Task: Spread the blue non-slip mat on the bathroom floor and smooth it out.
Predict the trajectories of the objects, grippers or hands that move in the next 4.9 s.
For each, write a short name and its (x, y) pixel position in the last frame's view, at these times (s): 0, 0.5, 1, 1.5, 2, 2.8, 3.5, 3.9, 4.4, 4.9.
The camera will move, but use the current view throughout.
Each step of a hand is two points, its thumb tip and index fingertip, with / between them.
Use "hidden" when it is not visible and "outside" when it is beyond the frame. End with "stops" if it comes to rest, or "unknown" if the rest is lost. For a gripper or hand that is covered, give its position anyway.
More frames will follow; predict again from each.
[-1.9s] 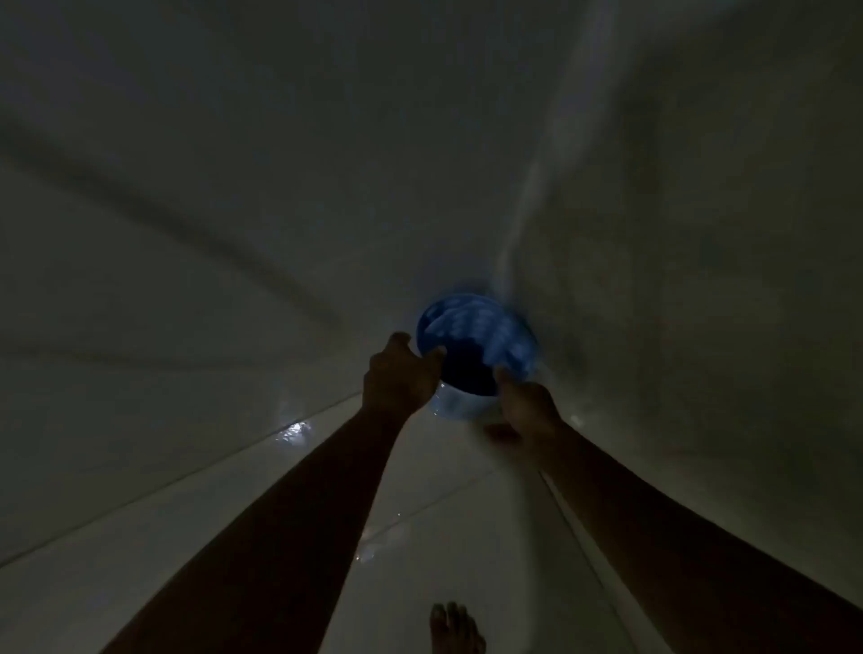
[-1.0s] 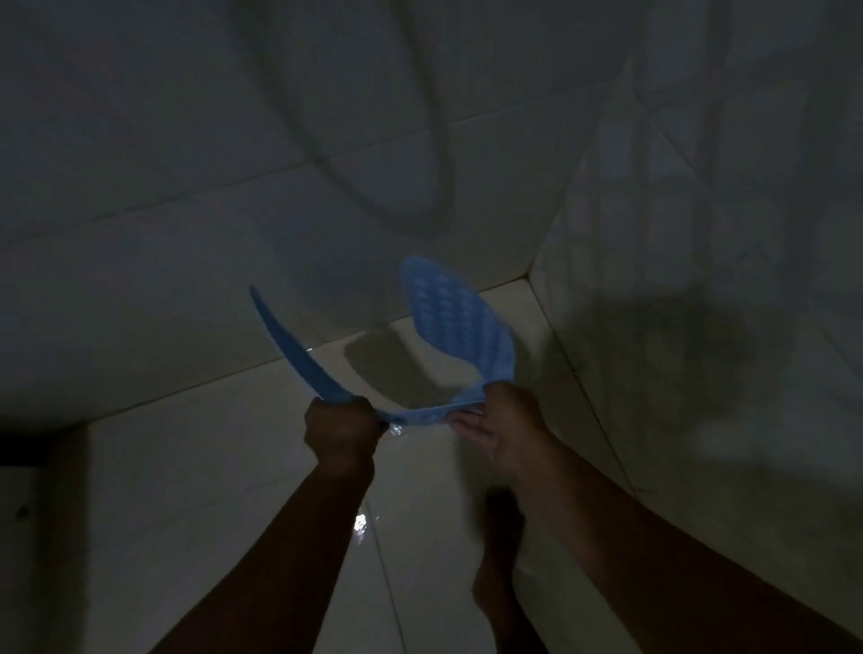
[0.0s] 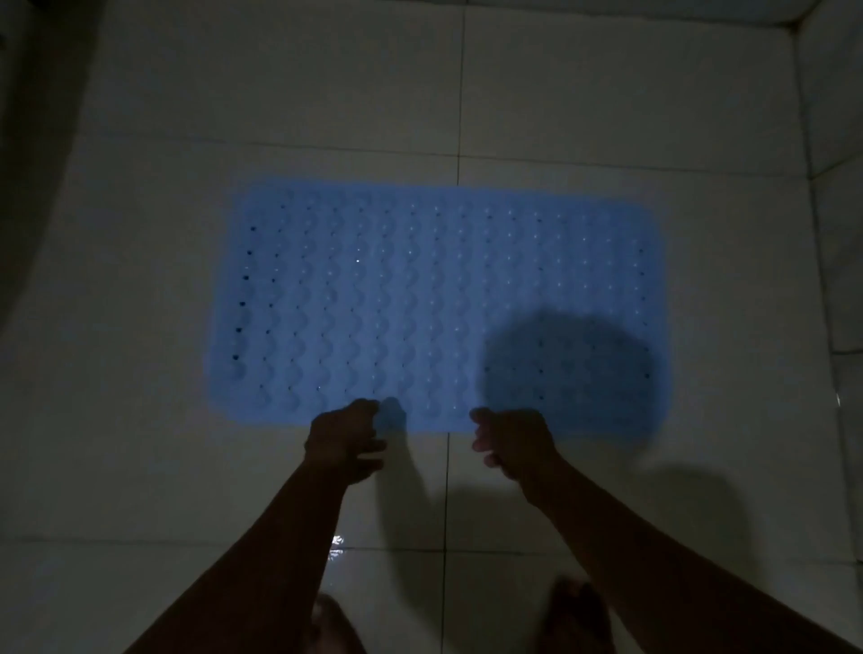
blue non-slip bath mat: (440, 307) (465, 308) stops
left hand: (385, 401)/(378, 421) (433, 268)/(423, 240) (441, 265)/(431, 230) (443, 273)/(432, 233) (462, 274)/(449, 237) (475, 281)/(462, 241) (405, 304)/(391, 237) (401, 304)/(384, 238) (379, 273)/(369, 231) (298, 223)/(287, 212)
right hand: (472, 417)/(479, 437) (453, 276)/(464, 239) (459, 270)/(472, 231) (463, 272)/(471, 233) (483, 275)/(487, 237) (492, 279)/(499, 240) (462, 288)/(478, 241) (463, 283)/(482, 244) (433, 275)/(461, 237) (308, 204)/(332, 208)

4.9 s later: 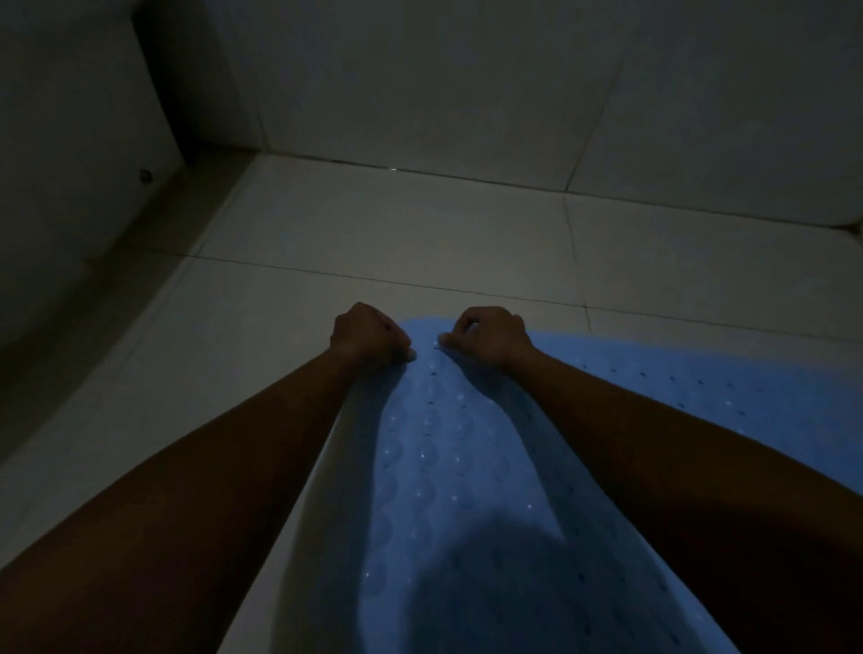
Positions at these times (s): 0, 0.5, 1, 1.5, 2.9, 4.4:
left hand: (416, 358)/(402, 346) (415, 357)/(382, 345) (414, 363)/(374, 357) (407, 386)/(357, 351) (409, 420)/(392, 392) (390, 489)/(377, 426)
right hand: (433, 339)/(458, 345) (426, 341)/(476, 332) (422, 343)/(472, 337) (422, 366)/(468, 342) (411, 397)/(461, 368) (417, 450)/(450, 422)

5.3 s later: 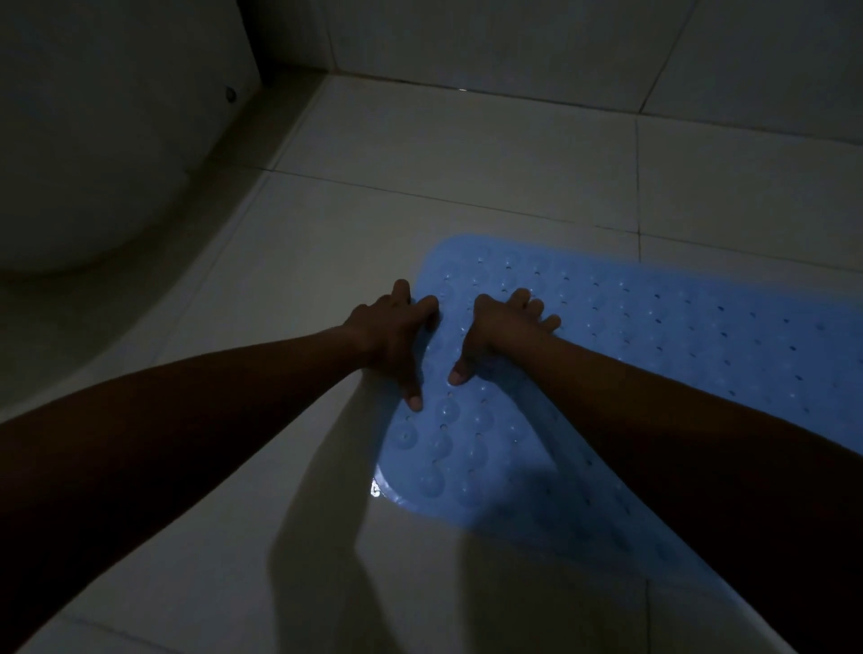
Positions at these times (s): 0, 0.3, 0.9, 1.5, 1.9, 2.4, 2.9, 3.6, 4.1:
left hand: (422, 409)/(431, 326) (412, 436)/(429, 330) (423, 459)/(414, 339) (443, 479)/(418, 338) (512, 287)/(493, 247) (517, 257)/(478, 250) (520, 259)/(480, 248) (516, 282)/(481, 247) (512, 302)/(483, 266)
right hand: (445, 384)/(482, 307) (445, 416)/(475, 339) (440, 429)/(466, 340) (448, 449)/(468, 337) (574, 306)/(581, 256) (530, 259)/(571, 267) (531, 269)/(579, 254) (521, 290)/(560, 268) (519, 305)/(556, 276)

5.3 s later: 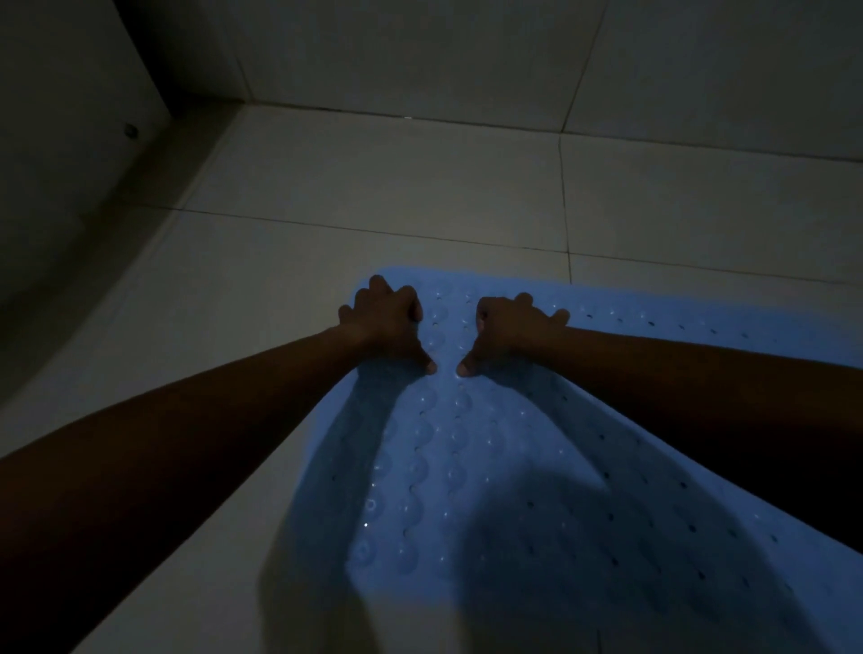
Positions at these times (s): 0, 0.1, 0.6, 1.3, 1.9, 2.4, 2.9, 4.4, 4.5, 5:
left hand: (441, 375)/(417, 318) (438, 393)/(420, 326) (434, 401)/(421, 325) (428, 431)/(424, 327) (423, 466)/(422, 342) (420, 504)/(418, 368) (422, 505)/(421, 369) (501, 302)/(475, 287) (507, 296)/(474, 285) (510, 295)/(472, 284)
right hand: (449, 377)/(481, 332) (442, 394)/(477, 350) (452, 407)/(476, 350) (454, 443)/(472, 338) (451, 476)/(472, 354) (452, 516)/(473, 369) (455, 517)/(473, 367) (515, 294)/(551, 300) (513, 294)/(549, 297) (522, 298)/(565, 287)

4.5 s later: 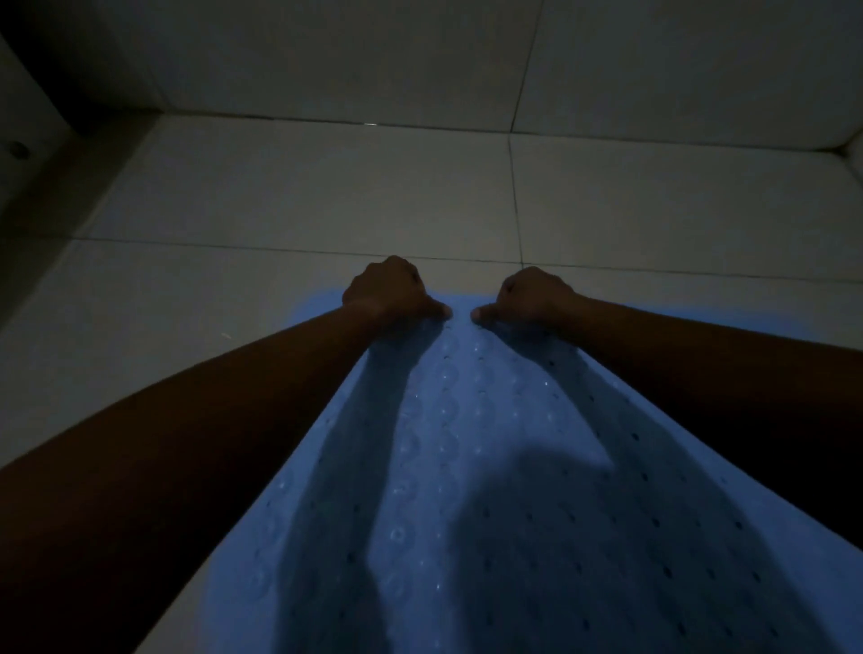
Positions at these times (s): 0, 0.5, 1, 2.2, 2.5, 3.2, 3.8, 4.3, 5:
left hand: (456, 317)/(421, 305) (460, 316)/(419, 304) (451, 340)/(421, 305) (458, 400)/(429, 311) (455, 407)/(435, 311) (453, 443)/(431, 330) (454, 488)/(436, 349) (458, 513)/(446, 376) (458, 545)/(448, 392)
right hand: (464, 314)/(505, 313) (474, 318)/(522, 300) (472, 350)/(503, 325) (476, 402)/(499, 339) (476, 414)/(496, 340) (479, 450)/(493, 329) (484, 493)/(493, 357) (487, 517)/(491, 367) (487, 554)/(494, 394)

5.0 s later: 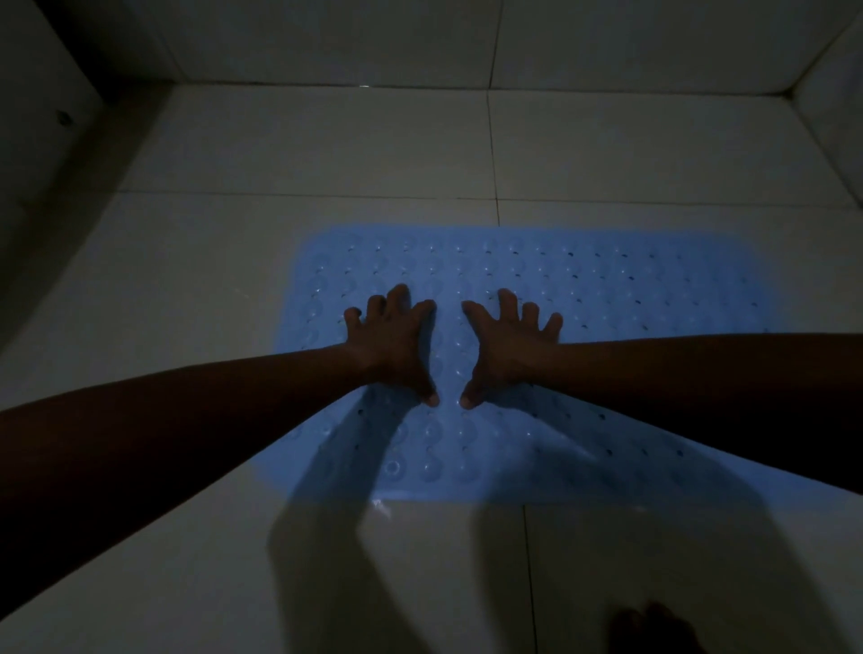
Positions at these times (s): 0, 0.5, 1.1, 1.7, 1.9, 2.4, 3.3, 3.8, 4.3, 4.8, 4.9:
left hand: (440, 400)/(431, 296) (437, 429)/(435, 311) (440, 459)/(450, 332) (465, 441)/(449, 330) (492, 343)/(468, 278) (496, 241)/(458, 235) (494, 262)/(475, 244) (514, 285)/(479, 265) (508, 306)/(477, 275) (501, 307)/(479, 269) (504, 315)/(479, 272)
right hand: (462, 405)/(467, 296) (463, 432)/(464, 313) (462, 466)/(463, 339) (473, 430)/(467, 331) (508, 307)/(524, 275) (508, 243)/(542, 240) (507, 270)/(532, 253) (515, 289)/(533, 269) (516, 307)/(532, 287) (506, 322)/(531, 291) (508, 320)/(538, 295)

